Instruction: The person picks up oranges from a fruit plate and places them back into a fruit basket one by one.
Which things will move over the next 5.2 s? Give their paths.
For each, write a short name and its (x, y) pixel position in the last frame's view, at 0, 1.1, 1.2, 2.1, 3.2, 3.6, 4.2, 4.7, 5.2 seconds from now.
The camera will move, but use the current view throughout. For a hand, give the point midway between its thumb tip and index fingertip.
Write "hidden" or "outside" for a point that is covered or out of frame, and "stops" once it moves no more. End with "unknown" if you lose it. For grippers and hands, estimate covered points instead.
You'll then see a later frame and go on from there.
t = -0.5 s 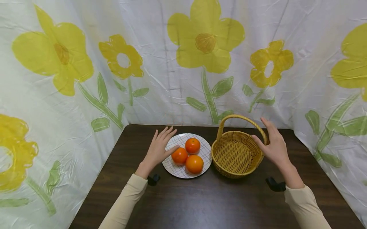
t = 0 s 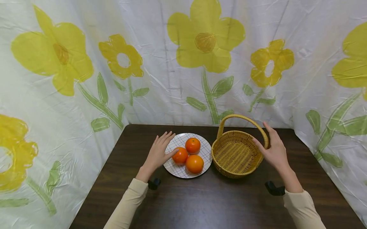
orange: (180, 156) (180, 156) (180, 156) (180, 156) (180, 155) (180, 155) (177, 152) (179, 149) (183, 146)
left hand: (174, 142) (175, 150) (175, 150) (176, 154) (177, 155) (178, 155) (175, 152) (177, 148) (180, 146)
right hand: (258, 131) (257, 144) (257, 145) (255, 152) (254, 158) stops

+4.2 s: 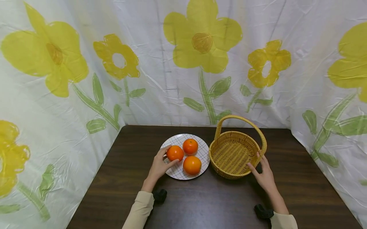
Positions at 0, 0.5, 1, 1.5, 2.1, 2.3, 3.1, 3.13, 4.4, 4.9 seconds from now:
orange: (175, 154) (176, 150) (180, 147) (185, 147) (191, 146) (194, 146) (202, 144) (202, 144) (212, 142) (213, 142)
left hand: (173, 153) (174, 149) (178, 147) (182, 146) (189, 145) (192, 145) (200, 143) (200, 143) (211, 141) (212, 140)

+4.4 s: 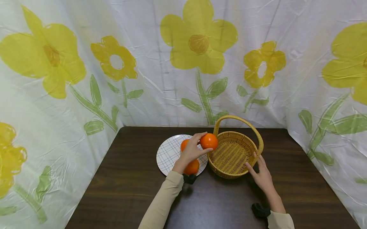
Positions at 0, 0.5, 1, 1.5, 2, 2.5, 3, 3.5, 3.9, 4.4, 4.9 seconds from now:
orange: (209, 142) (210, 142) (212, 141) (215, 143) (217, 144) (218, 145) (220, 147) (221, 148) (221, 149) stops
left hand: (208, 141) (209, 140) (211, 140) (214, 141) (216, 142) (218, 144) (220, 146) stops

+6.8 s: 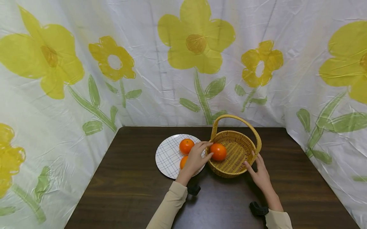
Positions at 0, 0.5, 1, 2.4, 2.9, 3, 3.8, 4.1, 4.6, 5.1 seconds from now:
left hand: (211, 148) (207, 152) (205, 154) (198, 160) (194, 161) stops

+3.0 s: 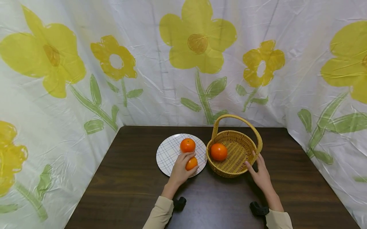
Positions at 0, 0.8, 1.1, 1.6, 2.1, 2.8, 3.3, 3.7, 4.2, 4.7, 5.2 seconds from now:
orange: (190, 163) (189, 164) (189, 164) (189, 163) (191, 164) (193, 163) (196, 163) (199, 161) (201, 157) (205, 155) (210, 154)
left hand: (195, 161) (193, 162) (192, 162) (192, 162) (194, 163) (196, 163) (199, 162) (202, 160) (204, 156) (208, 153) (214, 153)

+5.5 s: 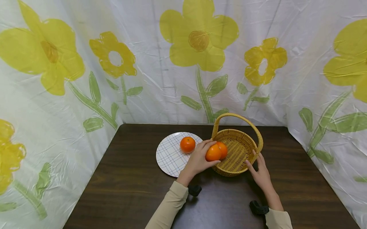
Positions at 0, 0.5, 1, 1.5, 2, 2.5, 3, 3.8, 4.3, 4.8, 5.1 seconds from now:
orange: (213, 153) (216, 154) (218, 154) (220, 154) (221, 154) (221, 155) (222, 156) (223, 156) (224, 157) stops
left hand: (216, 152) (219, 153) (221, 153) (223, 154) (224, 154) (225, 154) (225, 155) (226, 155) (227, 156) stops

